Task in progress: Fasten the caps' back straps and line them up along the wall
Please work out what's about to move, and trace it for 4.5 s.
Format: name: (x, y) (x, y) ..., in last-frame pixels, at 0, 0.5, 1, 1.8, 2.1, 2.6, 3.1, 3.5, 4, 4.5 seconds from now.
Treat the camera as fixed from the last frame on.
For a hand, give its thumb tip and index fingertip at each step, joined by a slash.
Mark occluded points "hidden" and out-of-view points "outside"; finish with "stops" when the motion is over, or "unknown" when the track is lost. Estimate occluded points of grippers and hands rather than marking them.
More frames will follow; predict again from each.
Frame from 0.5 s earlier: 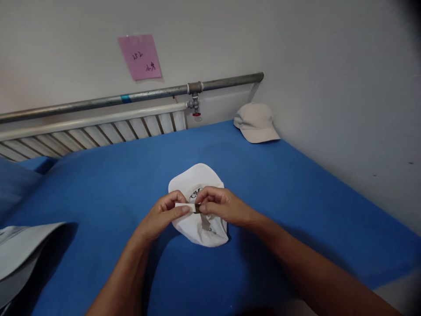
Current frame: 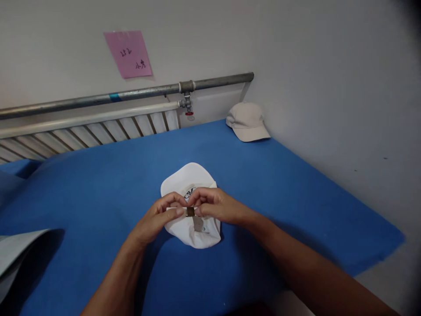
white cap with black CK logo: (191, 205) (192, 205) (191, 206) (192, 207) (192, 208) (191, 208) (191, 208) (191, 207) (188, 215) (186, 218)
left hand: (184, 210)/(185, 205) (194, 217)/(189, 209) (191, 216)/(188, 208) (186, 212)/(182, 210) (188, 215)/(179, 215) (188, 220)/(179, 221) (187, 219)/(178, 219) (189, 214)/(191, 215) (183, 218)/(181, 230) (177, 228)/(176, 228)
right hand: (196, 212)/(190, 206) (195, 212)/(196, 205) (194, 214)/(196, 205) (188, 213)/(191, 209) (188, 214)/(194, 216) (189, 217)/(196, 217) (187, 213)/(197, 216) (191, 212)/(197, 213) (205, 225)/(209, 226) (202, 222)/(184, 229)

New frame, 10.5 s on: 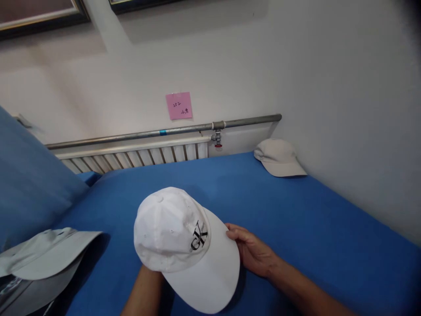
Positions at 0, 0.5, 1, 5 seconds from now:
white cap with black CK logo: (185, 246) (180, 240) (188, 225) (246, 161)
right hand: (226, 233)/(225, 232) (226, 241)/(221, 238) (234, 231)/(229, 228) (249, 184)/(244, 182)

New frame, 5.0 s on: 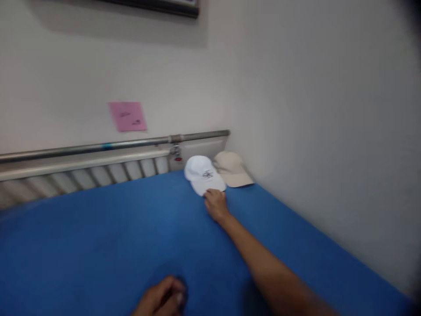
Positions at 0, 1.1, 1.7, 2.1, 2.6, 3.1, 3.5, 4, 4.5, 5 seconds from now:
off-white cap with brass buckle: hidden outside outside (194, 255) (190, 272) (164, 263) (155, 272) (156, 281) (158, 284) (159, 283)
right hand: (208, 199)/(204, 197) (187, 231)/(184, 231) (189, 237)/(184, 238) (213, 208)/(200, 212) (203, 235)/(194, 220) (188, 240)/(184, 228) outside outside/(170, 311) (182, 263)/(174, 262) (178, 267)/(177, 271)

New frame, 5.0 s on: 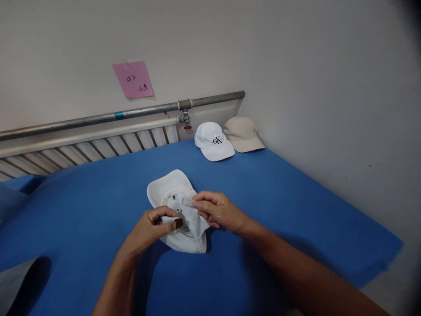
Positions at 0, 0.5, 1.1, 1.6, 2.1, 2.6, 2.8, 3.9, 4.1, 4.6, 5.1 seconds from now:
left hand: (180, 222)/(179, 220) (170, 217)/(171, 212) (171, 218)/(170, 213) (171, 216)/(169, 217) (172, 217)/(171, 217) (173, 219)/(172, 219) (174, 218)/(173, 218) (175, 220)/(173, 213) (176, 228)/(175, 213) (172, 215)/(171, 211) (172, 214)/(171, 213)
right hand: (193, 203)/(192, 207) (191, 206)/(190, 209) (183, 221)/(180, 221) (185, 217)/(184, 218) (185, 218)/(186, 219) (185, 220)/(185, 220) (185, 220)/(185, 222) (182, 215)/(186, 220) stops

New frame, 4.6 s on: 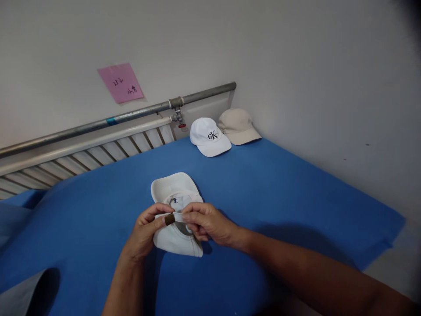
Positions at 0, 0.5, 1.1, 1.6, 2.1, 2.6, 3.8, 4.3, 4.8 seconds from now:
left hand: (171, 215)/(170, 212) (171, 215)/(171, 213) (173, 214)/(173, 214) (173, 213)/(172, 213) (174, 215)/(171, 214) (172, 216)/(167, 215) (183, 225)/(180, 222) (182, 222)/(175, 210) (184, 218)/(184, 205)
right hand: (182, 216)/(184, 219) (180, 217)/(183, 219) (180, 218)/(182, 220) (179, 216)/(184, 220) (177, 225)/(183, 230) (177, 223)/(183, 225) (178, 218)/(182, 216) (180, 211)/(183, 209) (183, 204)/(186, 207)

